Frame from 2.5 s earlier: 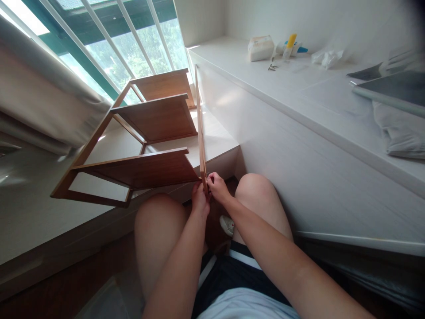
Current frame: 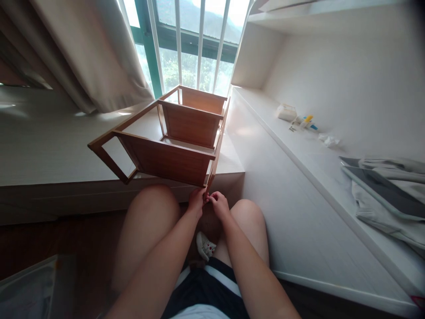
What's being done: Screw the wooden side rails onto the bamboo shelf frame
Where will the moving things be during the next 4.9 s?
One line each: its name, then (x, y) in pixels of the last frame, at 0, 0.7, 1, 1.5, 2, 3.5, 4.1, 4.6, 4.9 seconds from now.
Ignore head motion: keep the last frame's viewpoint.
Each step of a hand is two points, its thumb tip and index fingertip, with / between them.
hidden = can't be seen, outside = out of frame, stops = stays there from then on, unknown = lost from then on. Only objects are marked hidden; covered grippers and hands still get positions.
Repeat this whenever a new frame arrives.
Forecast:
small metal hex key: (211, 197) (217, 190) stops
right hand: (210, 197)/(211, 199) (220, 187)/(222, 190) (219, 188)/(221, 189) (219, 188)/(220, 190) (218, 188)/(220, 190) (218, 187)/(219, 191) (218, 187)/(219, 190) (219, 187)/(217, 192) (218, 188)/(217, 194)

